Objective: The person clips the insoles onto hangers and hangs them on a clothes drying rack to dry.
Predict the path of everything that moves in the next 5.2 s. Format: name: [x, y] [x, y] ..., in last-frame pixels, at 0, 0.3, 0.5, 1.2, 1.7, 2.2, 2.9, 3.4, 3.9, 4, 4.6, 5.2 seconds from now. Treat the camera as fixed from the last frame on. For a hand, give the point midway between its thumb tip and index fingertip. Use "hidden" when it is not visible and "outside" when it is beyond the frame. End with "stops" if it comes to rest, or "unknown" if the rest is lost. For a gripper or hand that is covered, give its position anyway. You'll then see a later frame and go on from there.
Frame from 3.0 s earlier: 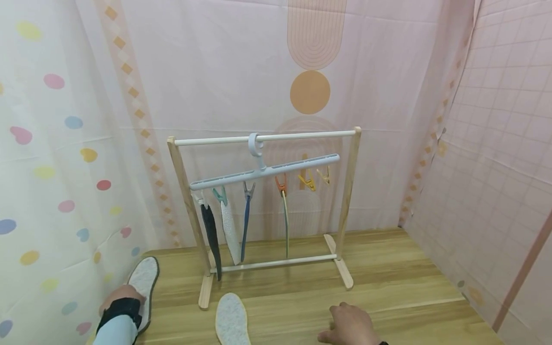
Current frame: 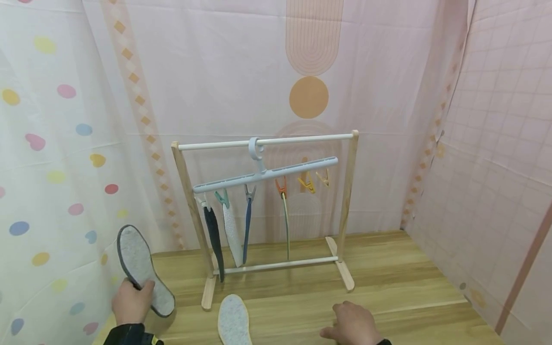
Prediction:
gray insole with black edge and back: [144, 270] [149, 267] [162, 263] [206, 256] [231, 256] [255, 253] [282, 252] [287, 250] [289, 250] stops
left hand: [134, 281] [143, 278] [155, 276] [195, 267] [220, 260] [243, 261] [269, 258] [273, 256] [275, 257] [276, 257] [279, 259] [281, 259]
right hand: [315, 323] [315, 322] [314, 321] [314, 317] [314, 316] [315, 318] [314, 314] [316, 305] [317, 290] [317, 286] [316, 259] [309, 220]

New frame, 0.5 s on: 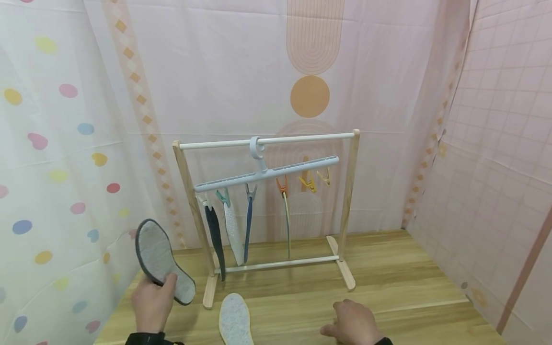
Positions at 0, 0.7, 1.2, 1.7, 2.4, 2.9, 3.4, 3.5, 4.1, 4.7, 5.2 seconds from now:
gray insole with black edge and back: [163, 262] [207, 255] [232, 255] [256, 252] [283, 251] [288, 249] [290, 249] stops
left hand: [157, 275] [197, 266] [221, 259] [245, 260] [270, 257] [274, 255] [276, 256] [277, 256] [280, 258] stops
right hand: [315, 320] [315, 316] [315, 315] [315, 317] [315, 313] [317, 304] [318, 289] [318, 285] [317, 258] [310, 219] [299, 199]

